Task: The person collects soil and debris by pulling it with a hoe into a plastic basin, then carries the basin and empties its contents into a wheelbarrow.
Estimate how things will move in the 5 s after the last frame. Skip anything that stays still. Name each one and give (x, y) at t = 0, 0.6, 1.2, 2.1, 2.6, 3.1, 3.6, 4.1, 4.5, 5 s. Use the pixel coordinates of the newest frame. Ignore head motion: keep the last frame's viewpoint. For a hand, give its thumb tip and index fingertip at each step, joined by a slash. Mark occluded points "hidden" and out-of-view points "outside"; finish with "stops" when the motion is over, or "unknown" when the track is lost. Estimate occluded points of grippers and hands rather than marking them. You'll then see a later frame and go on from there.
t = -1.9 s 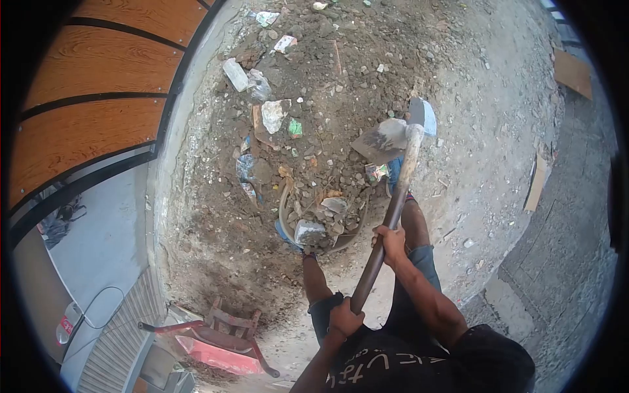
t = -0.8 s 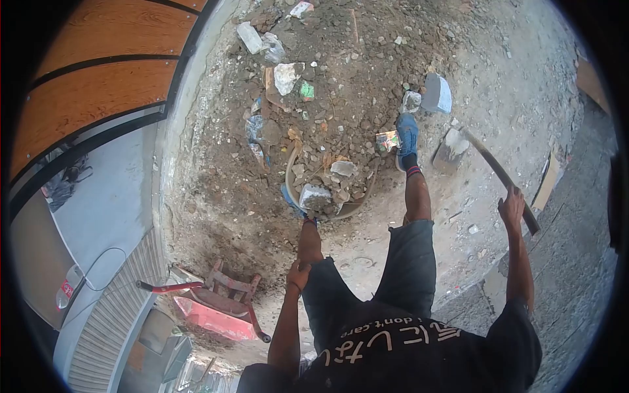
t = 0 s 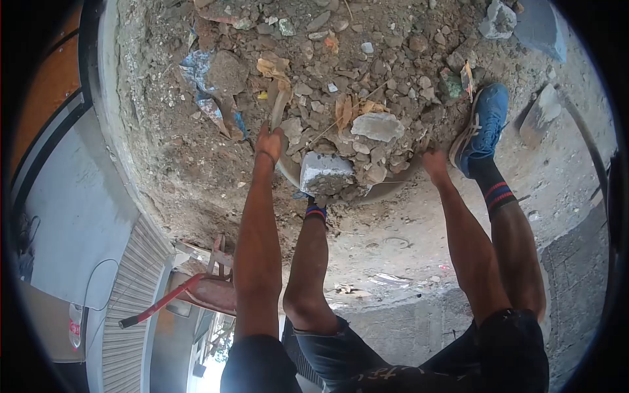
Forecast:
beige plastic basin: (349, 142) (362, 175) outside outside (203, 382) (216, 355) (216, 335) (208, 324) (188, 351) outside
left hand: (278, 127)/(270, 121) (286, 156)/(290, 159) outside outside (243, 390)/(243, 384) (259, 364)/(257, 358) (263, 341)/(262, 336) (249, 373)/(245, 370) (235, 392)/(227, 389) outside
right hand: (424, 152)/(425, 143) (435, 179)/(433, 168) unknown

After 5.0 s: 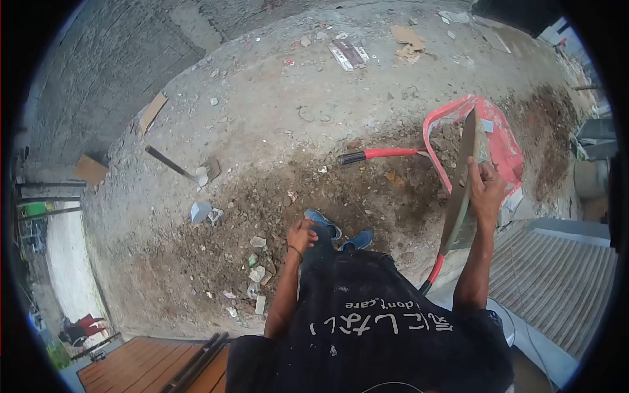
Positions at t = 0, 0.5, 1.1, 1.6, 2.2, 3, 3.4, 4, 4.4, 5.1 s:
hoe with wooden handle: (181, 170) (181, 170) (181, 170) (181, 170) (181, 170) (186, 177) (195, 171) (186, 173) (159, 206) (185, 236)
beige plastic basin: (461, 187) (246, 127) (251, 242) (281, 240) (286, 200) stops
left hand: (307, 217)/(312, 224) (224, 221)/(245, 213) (246, 250)/(251, 254) (273, 243)/(282, 242) (279, 207)/(287, 205) (259, 208)/(266, 210) (194, 214)/(200, 215) (161, 186)/(163, 185) (160, 212)/(162, 213) (183, 232)/(184, 232)
right hand: (472, 160)/(479, 181) (209, 108)/(226, 128) (203, 130)/(211, 121) (151, 157)/(154, 149) (132, 166)/(131, 157) (178, 171)/(178, 168) (193, 183)/(195, 176) (177, 188)/(178, 186) (153, 223)/(153, 220) (179, 249)/(180, 245)

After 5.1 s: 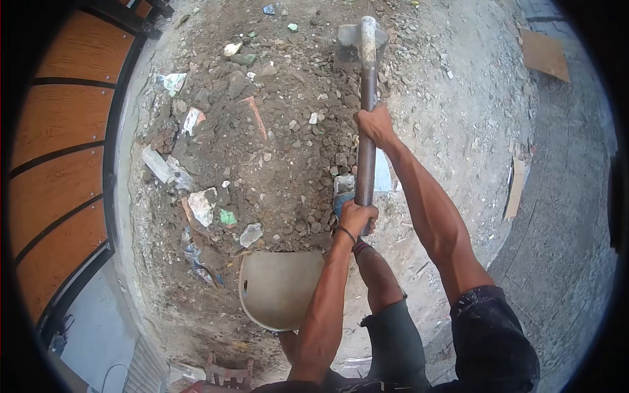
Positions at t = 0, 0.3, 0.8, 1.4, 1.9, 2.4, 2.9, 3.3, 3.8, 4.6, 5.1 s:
hoe with wooden handle: (369, 108) (344, 177) (371, 203) (378, 109) (351, 164) (323, 261) (403, 70) (341, 148) (329, 226) (407, 102) (384, 135)
left hand: (377, 214)/(376, 213) (334, 311)/(330, 309) (330, 336)/(322, 326) (381, 195)/(379, 194) (353, 296)/(350, 296) (304, 385)/(302, 382) (381, 189)/(377, 184) (352, 268)/(350, 267) (318, 358)/(315, 357) (382, 220)/(372, 211) (376, 254)/(372, 252)
right hand: (361, 114)/(366, 117) (328, 216)/(333, 214) (335, 275)/(343, 264) (373, 116)/(377, 120) (338, 201)/(346, 199) (294, 326)/(302, 320) (379, 85)/(382, 91) (327, 165)/(339, 163) (307, 277)/(313, 275) (388, 126)/(389, 125) (370, 164)/(373, 168)

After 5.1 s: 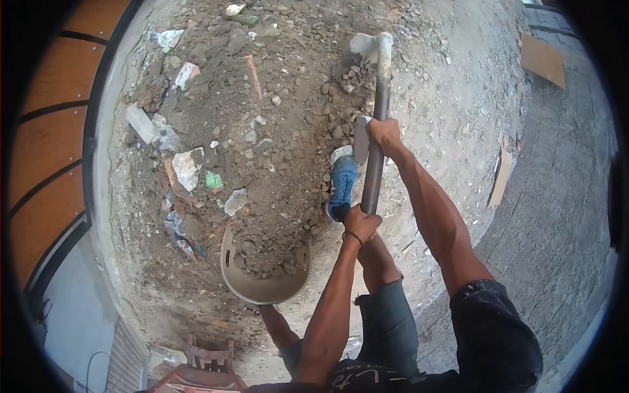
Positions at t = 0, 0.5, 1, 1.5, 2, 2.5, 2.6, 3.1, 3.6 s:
hoe with wooden handle: (380, 108) (294, 233) (392, 143) (380, 126) (282, 243) (301, 296) (327, 256) (367, 141) (305, 242)
left hand: (376, 219)/(371, 218) (298, 330)/(295, 329) (360, 276)/(352, 264) (378, 230)/(371, 225) (304, 330)/(302, 329) (306, 383)/(301, 377) (322, 360)/(316, 351) (370, 237)/(365, 232) (312, 329)/(308, 326)
right hand: (371, 129)/(373, 134) (293, 248)/(304, 244) (367, 183)/(374, 174) (371, 145)/(373, 149) (284, 244)/(296, 237) (287, 334)/(294, 327) (309, 300)/(316, 292) (362, 153)/(368, 153) (305, 241)/(316, 236)

